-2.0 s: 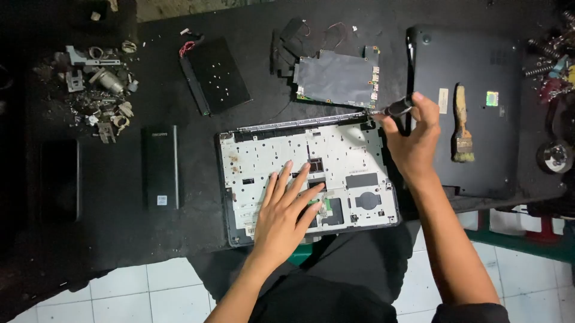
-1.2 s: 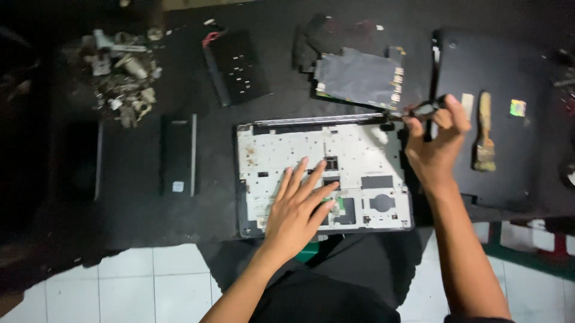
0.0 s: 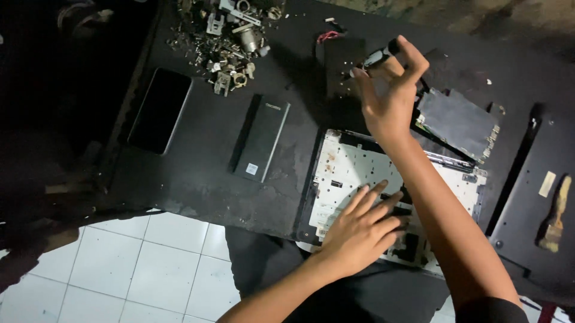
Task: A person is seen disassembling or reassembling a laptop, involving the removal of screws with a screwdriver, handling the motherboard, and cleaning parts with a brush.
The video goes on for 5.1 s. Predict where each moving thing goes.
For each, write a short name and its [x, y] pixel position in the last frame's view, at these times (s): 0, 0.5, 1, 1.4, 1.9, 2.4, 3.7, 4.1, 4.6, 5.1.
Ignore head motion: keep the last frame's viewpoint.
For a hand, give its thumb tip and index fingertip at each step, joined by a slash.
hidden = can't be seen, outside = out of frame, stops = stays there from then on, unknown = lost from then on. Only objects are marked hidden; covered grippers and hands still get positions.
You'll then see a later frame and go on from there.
black and white handled screwdriver: [375, 59] [368, 51] [461, 199] [486, 252] outside [511, 311] [458, 271] [461, 239] [370, 115] [356, 121]
left hand: [401, 234]/[399, 225] [399, 231]/[398, 223] [414, 242]/[415, 219] [468, 285]/[471, 276] [448, 276]/[449, 271] [436, 269]/[435, 267] [412, 256]/[417, 249] [397, 248]/[400, 215] [368, 201]/[361, 171] [368, 198]/[360, 174]
right hand: [358, 68]/[398, 44] [351, 60]/[390, 36] [468, 206]/[497, 187] [478, 256]/[496, 226] outside/[527, 307] [480, 282]/outside [445, 268]/[496, 279] [435, 235]/[488, 241] [355, 124]/[400, 95] [348, 133]/[375, 106]

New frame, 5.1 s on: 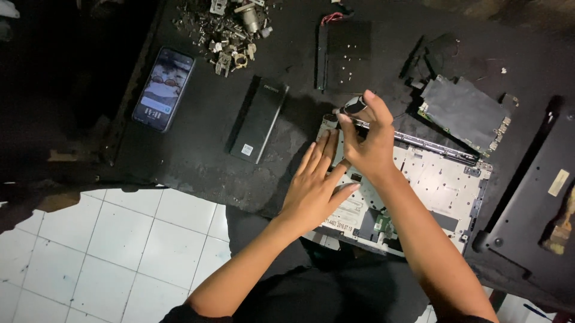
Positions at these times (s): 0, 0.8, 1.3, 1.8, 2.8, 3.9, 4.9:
black and white handled screwdriver: [353, 106] [343, 110] [348, 108] [351, 106] [352, 105] [340, 111] [551, 151]
left hand: [359, 184]/[353, 160] [360, 186]/[352, 164] [359, 187]/[353, 164] [360, 188]/[352, 167] [359, 186]/[351, 165] [361, 189]/[356, 161] outside
right hand: [345, 118]/[373, 90] [344, 124]/[353, 100] [338, 118]/[357, 88] [344, 117]/[364, 87] [340, 117]/[364, 88] [337, 121]/[345, 98] [531, 164]/[556, 158]

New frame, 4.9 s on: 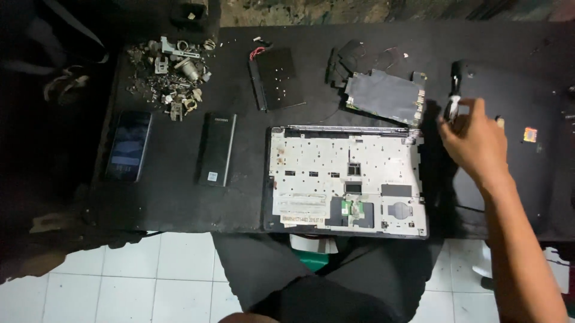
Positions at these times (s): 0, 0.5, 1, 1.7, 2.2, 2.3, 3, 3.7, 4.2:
black and white handled screwdriver: [453, 106] [439, 130] hidden hidden [436, 126] stops
green motherboard with grey backing: [385, 96] [385, 96] [385, 96] [396, 98] [389, 155] [391, 155] [387, 161] [389, 162] [392, 162]
left hand: [372, 319]/[382, 292] outside outside/[476, 322] [310, 191]/[312, 229] [358, 166]/[347, 137] [363, 170]/[351, 141] [362, 182]/[347, 150] [364, 184]/[352, 152] [398, 141]/[401, 135]
right hand: [440, 120]/[458, 110] [427, 130]/[454, 127] [410, 99]/[426, 118] [433, 104]/[445, 99] [425, 166]/[427, 159] [426, 168]/[423, 164] [437, 181]/[427, 165] [420, 147]/[425, 142] [418, 141]/[417, 140]

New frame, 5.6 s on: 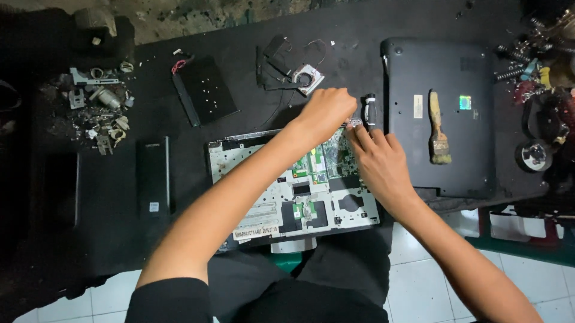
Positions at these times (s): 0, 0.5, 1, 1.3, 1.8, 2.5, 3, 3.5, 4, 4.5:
left hand: [348, 119]/[340, 118] [350, 118]/[341, 120] [349, 118]/[342, 118] [349, 119]/[344, 118] [349, 118]/[344, 118] [338, 138]/[340, 125] [337, 120]/[343, 119] [346, 113]/[348, 116] stops
right hand: [359, 147]/[352, 134] [365, 145]/[354, 131] [374, 150]/[353, 130] [371, 145]/[355, 132] [369, 145]/[352, 132] [372, 143]/[352, 126] [373, 144]/[352, 127] [372, 143]/[354, 128] [377, 151]/[355, 129] [377, 153]/[354, 128]

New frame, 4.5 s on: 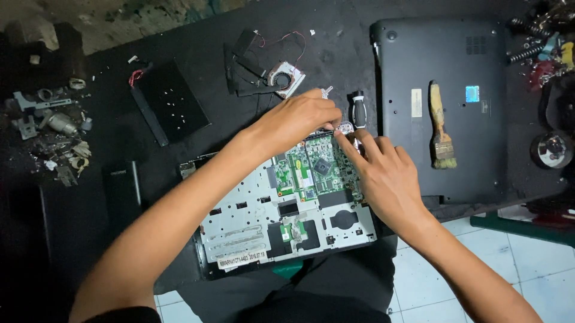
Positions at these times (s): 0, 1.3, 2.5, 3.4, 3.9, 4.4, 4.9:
right hand: [370, 166]/[342, 138] [366, 162]/[343, 139] [339, 138]/[338, 137] [349, 153]/[339, 140] [356, 155]/[341, 140] [354, 155]/[341, 138] [341, 137]/[337, 136]

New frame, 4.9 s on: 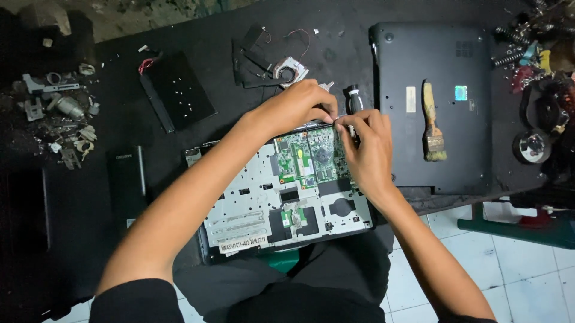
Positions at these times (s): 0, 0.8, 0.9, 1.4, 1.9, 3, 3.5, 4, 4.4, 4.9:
black and white handled screwdriver: [355, 101] [355, 101] [355, 101] [355, 101] [355, 101] [355, 101] [355, 101] [355, 101] [340, 99] [239, 68]
left hand: [333, 123]/[332, 121] [335, 122]/[334, 121] [336, 123]/[335, 121] [334, 123]/[332, 122] [332, 123]/[329, 124] [330, 118]/[327, 120] [331, 141]/[336, 125] [330, 184]/[330, 141] [315, 208]/[304, 161] [309, 204]/[297, 160]
right hand: [341, 127]/[338, 125] [353, 153]/[335, 131] [356, 157]/[334, 131] [358, 158]/[338, 141] [355, 149]/[341, 133] [354, 150]/[339, 128] [368, 144]/[364, 117] [359, 120]/[371, 118] [346, 109]/[361, 115] [233, 79]/[243, 19]

